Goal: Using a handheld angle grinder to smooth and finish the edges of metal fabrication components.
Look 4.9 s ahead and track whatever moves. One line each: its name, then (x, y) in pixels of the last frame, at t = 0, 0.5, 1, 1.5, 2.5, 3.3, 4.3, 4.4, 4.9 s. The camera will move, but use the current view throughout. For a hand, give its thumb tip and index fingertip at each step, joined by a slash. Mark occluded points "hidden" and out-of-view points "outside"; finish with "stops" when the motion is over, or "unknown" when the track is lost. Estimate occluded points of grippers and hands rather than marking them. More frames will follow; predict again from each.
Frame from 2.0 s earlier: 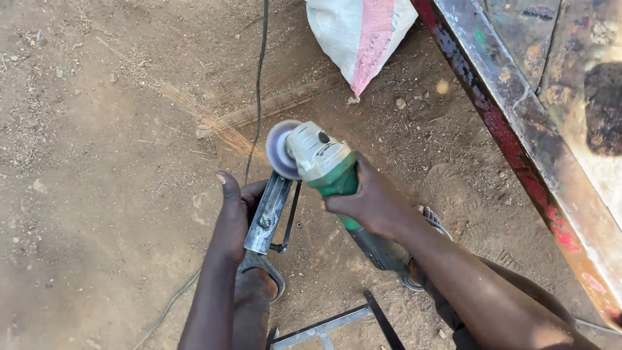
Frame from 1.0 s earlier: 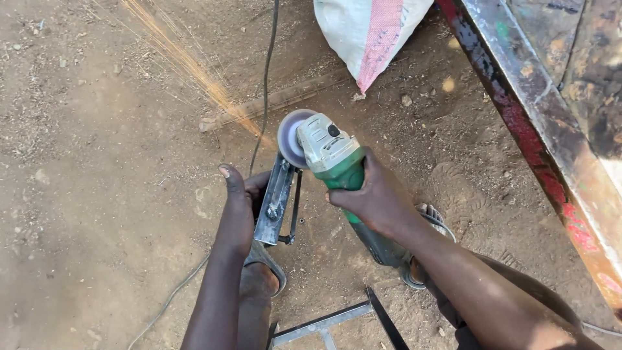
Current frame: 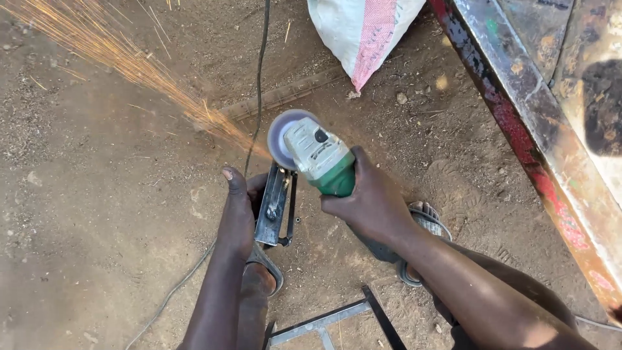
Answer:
green angle grinder: (336, 179) (334, 176) (355, 158) (360, 154) (337, 189) stops
steel bracket with welded rods: (275, 204) (285, 192) (288, 188) (277, 182) (267, 202) (273, 203) (266, 198) (266, 199) (273, 202)
left hand: (215, 168)/(284, 176) (265, 202)/(284, 168) (290, 213)/(290, 177) (276, 212)/(284, 182) (274, 208)/(278, 188) (278, 208)/(281, 200) (271, 204)/(277, 186) (268, 203)/(271, 182) (279, 206)/(286, 188)
right hand: (317, 204)/(337, 166) (322, 199)/(334, 163) (343, 180)/(354, 145) (341, 176)/(357, 137) (332, 216)/(327, 173) (329, 219)/(326, 174) (332, 216)/(329, 174) (330, 218)/(328, 174) (329, 221)/(326, 174)

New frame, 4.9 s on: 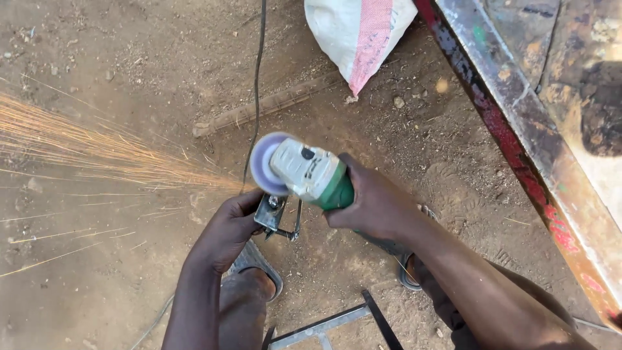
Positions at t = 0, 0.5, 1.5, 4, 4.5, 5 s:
green angle grinder: (335, 188) (358, 163) (336, 179) hidden hidden (346, 158)
steel bracket with welded rods: (273, 206) (284, 192) (268, 191) outside outside hidden
left hand: (280, 210)/(287, 192) (287, 213)/(289, 182) (277, 204)/(283, 184) outside outside outside
right hand: (328, 224)/(325, 177) (344, 182)/(357, 145) (319, 206)/(329, 160) unknown

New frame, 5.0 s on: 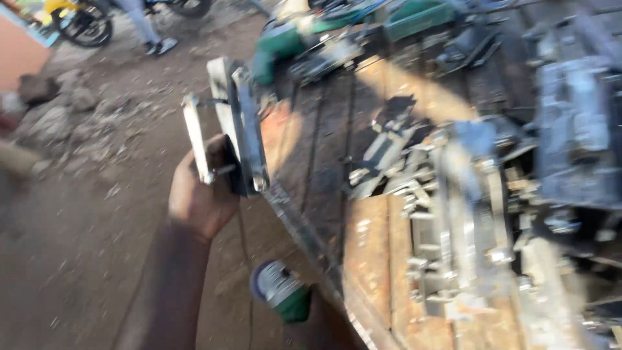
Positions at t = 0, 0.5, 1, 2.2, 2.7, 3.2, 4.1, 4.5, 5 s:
green angle grinder: (294, 303) (272, 347) (268, 343) outside outside outside outside outside (289, 341)
steel bracket with welded rods: (233, 126) outside outside outside outside outside outside outside (231, 349)
left hand: (234, 151)/(246, 161) outside/(151, 339) (168, 341)/(198, 343) (213, 328)/(226, 345) (214, 327)/(235, 335) (208, 328)/(230, 334) (210, 327)/(231, 330) stops
right hand: (284, 338)/(299, 310) outside/(275, 332) outside/(265, 339) outside outside/(286, 348) outside outside outside outside/(286, 335)

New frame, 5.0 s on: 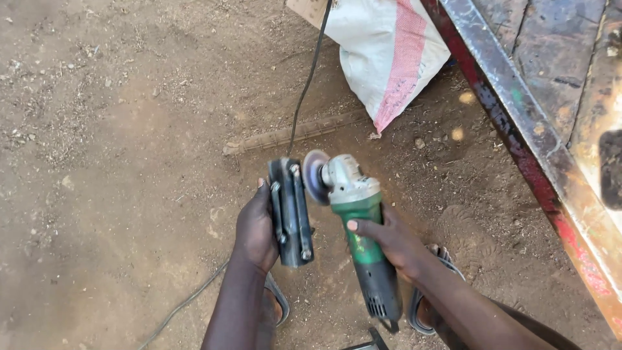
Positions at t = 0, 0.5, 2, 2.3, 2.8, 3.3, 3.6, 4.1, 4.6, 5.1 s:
green angle grinder: (360, 220) (356, 234) (355, 238) stops
steel bracket with welded rods: (291, 212) (284, 212) (272, 217) (279, 219) (275, 218) (265, 216) (270, 215) (276, 221) (250, 214) (259, 216)
left hand: (266, 179)/(292, 190) (273, 191)/(281, 198) (279, 222)/(282, 217) (278, 215)/(284, 212) (267, 209)/(273, 205) (262, 205)/(269, 202) (269, 211)/(276, 205) (269, 209)/(277, 208) (234, 206)/(243, 207) (240, 209)/(250, 207)
right hand: (349, 231)/(350, 213) (344, 260)/(343, 217) (348, 268)/(343, 231) (349, 266)/(342, 229) (350, 263)/(341, 224) (350, 270)/(345, 225) (347, 267)/(342, 223) (349, 261)/(346, 221) (348, 266)/(348, 223) (346, 261)/(348, 217)

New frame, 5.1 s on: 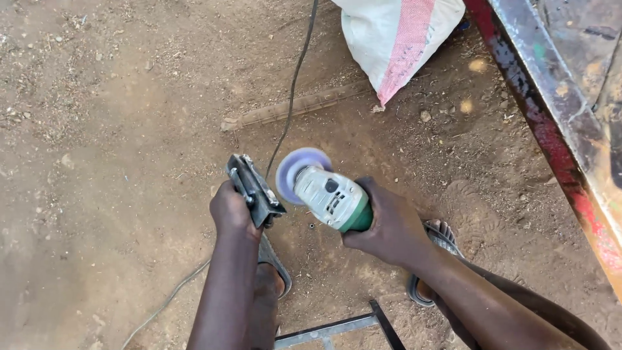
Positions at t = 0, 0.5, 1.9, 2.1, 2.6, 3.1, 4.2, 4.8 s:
green angle grinder: (356, 214) (358, 203) (382, 182) (373, 190) (355, 224) (359, 216) (349, 239) (385, 186)
steel bracket with welded rods: (255, 192) (258, 173) (293, 198) (291, 194) (249, 178) (262, 181) (227, 167) (270, 188)
left hand: (235, 184)/(245, 182) (243, 151)/(251, 160) (284, 175)/(293, 184) (281, 169)/(291, 178) (242, 158)/(251, 162) (252, 158)/(260, 163) (199, 150)/(216, 144) (281, 174)/(274, 180)
right hand: (343, 236)/(346, 192) (341, 223)/(350, 187) (367, 196)/(380, 164) (359, 207)/(369, 173) (347, 249)/(341, 213) (351, 245)/(350, 208) (343, 263)/(328, 228) (368, 193)/(375, 177)

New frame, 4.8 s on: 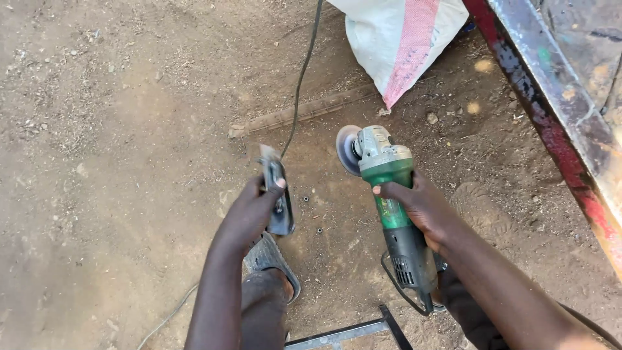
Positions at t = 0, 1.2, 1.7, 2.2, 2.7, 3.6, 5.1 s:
green angle grinder: (391, 190) (364, 213) (364, 214) (366, 216) (365, 213) (368, 207) (370, 203)
steel bracket with welded rods: (277, 192) (290, 209) (288, 209) (292, 211) (293, 209) (304, 208) (307, 200)
left hand: (287, 179)/(281, 185) (235, 171)/(289, 193) (236, 170)/(292, 193) (238, 172)/(290, 194) (241, 170)/(293, 195) (289, 198)/(300, 201) (293, 197)/(304, 200)
right hand: (374, 197)/(381, 180) (350, 235)/(355, 199) (356, 233)/(357, 200) (355, 235)/(355, 203) (355, 231)/(355, 198) (356, 227)/(355, 194) (360, 220)/(363, 192)

